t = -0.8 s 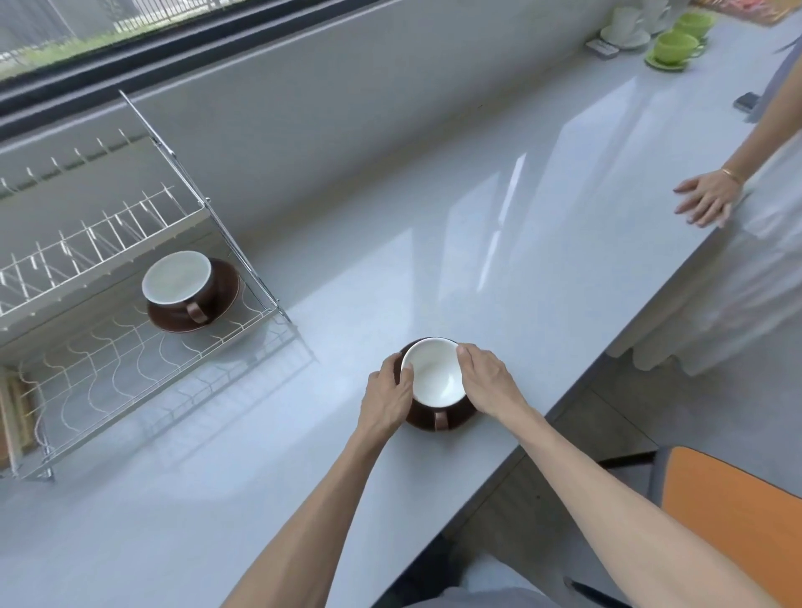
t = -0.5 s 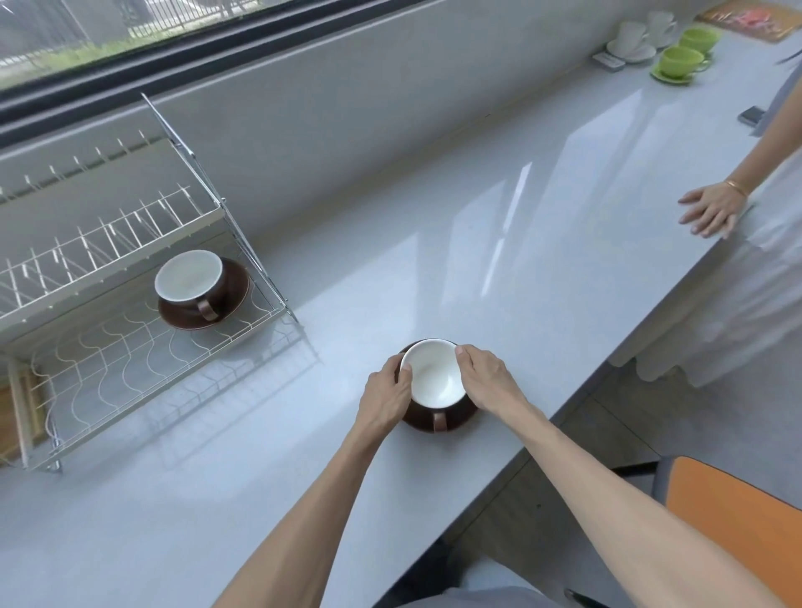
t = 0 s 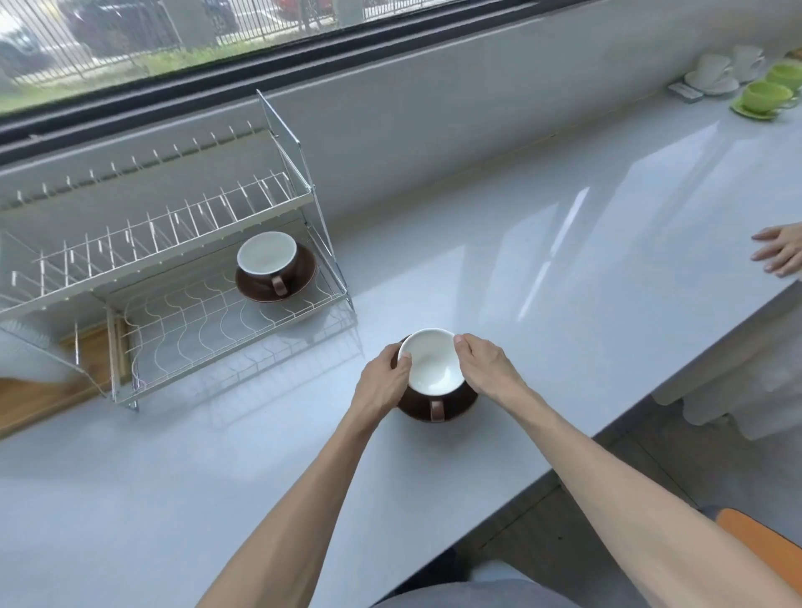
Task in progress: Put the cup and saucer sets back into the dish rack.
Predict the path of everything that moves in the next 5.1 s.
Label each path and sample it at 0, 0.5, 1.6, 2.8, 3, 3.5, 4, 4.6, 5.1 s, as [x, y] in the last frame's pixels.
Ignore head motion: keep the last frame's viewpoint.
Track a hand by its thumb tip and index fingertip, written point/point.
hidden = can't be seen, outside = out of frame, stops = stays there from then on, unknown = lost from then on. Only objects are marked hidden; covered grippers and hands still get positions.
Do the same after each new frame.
brown cup and saucer set: [434, 374] [338, 376] [182, 325] [163, 315] stops
left hand: [407, 349]/[410, 342] [310, 366]/[310, 352] [149, 301]/[154, 311] [137, 288]/[137, 304] [136, 296]/[142, 302] [158, 326]/[149, 323] [229, 278]/[212, 260] [238, 263]/[231, 279] [245, 264]/[237, 272]
right hand: [460, 334]/[465, 362] [353, 328]/[364, 356] [179, 282]/[200, 303] [157, 275]/[187, 290] [172, 279]/[191, 300] [211, 298]/[229, 306] [265, 264]/[268, 243] [280, 238]/[285, 236] [297, 244]/[302, 254]

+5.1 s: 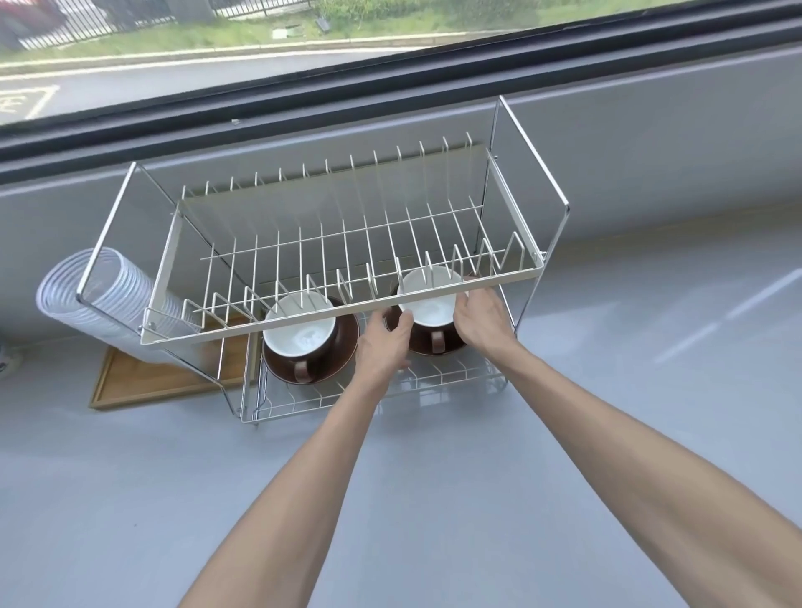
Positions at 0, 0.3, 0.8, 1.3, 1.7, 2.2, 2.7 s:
left hand: [406, 308]/[389, 305] [407, 310]/[388, 308] [369, 327]/[361, 322] [283, 336]/[267, 331] [267, 332]/[262, 337] [259, 336]/[272, 329] [269, 334]/[273, 325]
right hand: [470, 293]/[468, 302] [466, 294]/[471, 299] [415, 298]/[418, 297] [349, 310]/[369, 334] [326, 314]/[349, 309] [341, 316]/[338, 335] [339, 313]/[343, 325]

